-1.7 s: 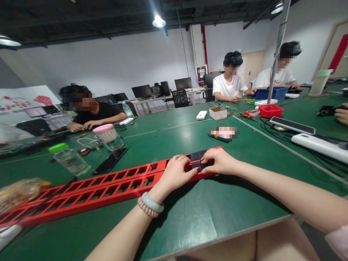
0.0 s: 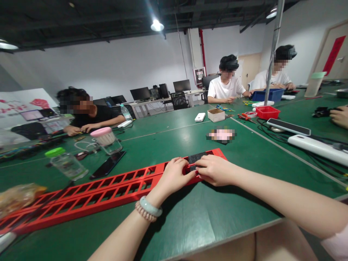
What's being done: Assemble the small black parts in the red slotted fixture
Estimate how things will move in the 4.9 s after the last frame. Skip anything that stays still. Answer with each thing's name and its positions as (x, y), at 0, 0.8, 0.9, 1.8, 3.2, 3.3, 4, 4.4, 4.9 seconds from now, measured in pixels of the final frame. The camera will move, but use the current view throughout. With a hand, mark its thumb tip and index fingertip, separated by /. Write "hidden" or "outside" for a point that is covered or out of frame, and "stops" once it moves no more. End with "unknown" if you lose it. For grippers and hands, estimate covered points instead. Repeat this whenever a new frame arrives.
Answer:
right hand: (200, 179)/(198, 175) (219, 135)/(220, 135) (219, 134)/(220, 133) (214, 132)/(216, 126) (209, 172)/(201, 161) (209, 172)/(201, 162) (208, 173)/(203, 168) (208, 174)/(204, 172) (208, 173)/(204, 173)

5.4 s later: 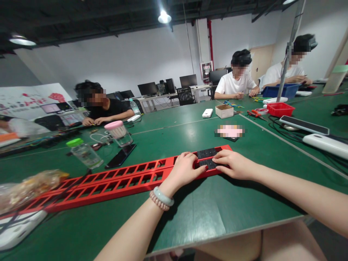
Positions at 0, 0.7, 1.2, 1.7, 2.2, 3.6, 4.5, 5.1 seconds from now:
row of small black parts: (207, 153) (207, 153) (201, 154) (216, 128) (225, 126) hidden hidden hidden
row of small black parts with a white dot: (208, 165) (208, 165) (208, 165) (208, 165) (208, 165) (222, 128) hidden hidden
left hand: (205, 167)/(199, 166) (205, 166)/(196, 165) (185, 156)/(187, 154) (184, 158)/(186, 157) (185, 157)/(187, 155) (184, 159)/(186, 158) stops
right hand: (217, 169)/(212, 167) (212, 177)/(205, 163) (194, 157)/(203, 146) (213, 131)/(218, 128) (207, 150)/(210, 147) (222, 122)/(230, 122) (230, 135)/(219, 131) (231, 137)/(222, 132)

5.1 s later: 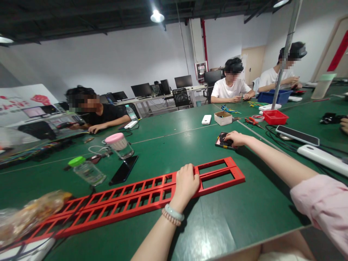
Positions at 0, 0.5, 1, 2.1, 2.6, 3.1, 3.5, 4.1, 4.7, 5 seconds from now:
left hand: (194, 174)/(194, 173) (195, 174)/(195, 173) (195, 174)/(196, 172) (209, 198)/(204, 168) stops

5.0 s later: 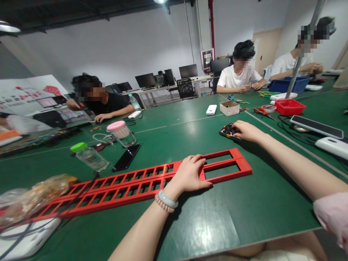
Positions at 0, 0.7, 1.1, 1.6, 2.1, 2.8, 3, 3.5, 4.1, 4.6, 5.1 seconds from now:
small black plastic part: (231, 130) (219, 142) (209, 155) (207, 158) stops
right hand: (234, 136)/(232, 130) (220, 146)/(217, 140) (210, 160)/(206, 153) (209, 164)/(204, 157) (209, 164)/(203, 159) stops

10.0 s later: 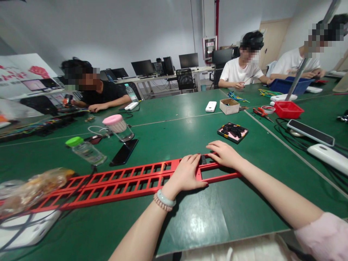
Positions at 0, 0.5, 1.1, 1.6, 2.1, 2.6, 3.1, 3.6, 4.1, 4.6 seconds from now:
small black plastic part: hidden hidden hidden hidden hidden hidden (226, 130) (226, 130) (223, 134) (217, 145)
right hand: (210, 154)/(206, 149) (225, 137)/(224, 134) (224, 138)/(222, 134) (225, 138)/(225, 136) (227, 137)/(226, 136) (228, 136)/(226, 135) (230, 136)/(227, 132) (228, 136)/(226, 132) (225, 139)/(223, 133) (217, 151)/(215, 140)

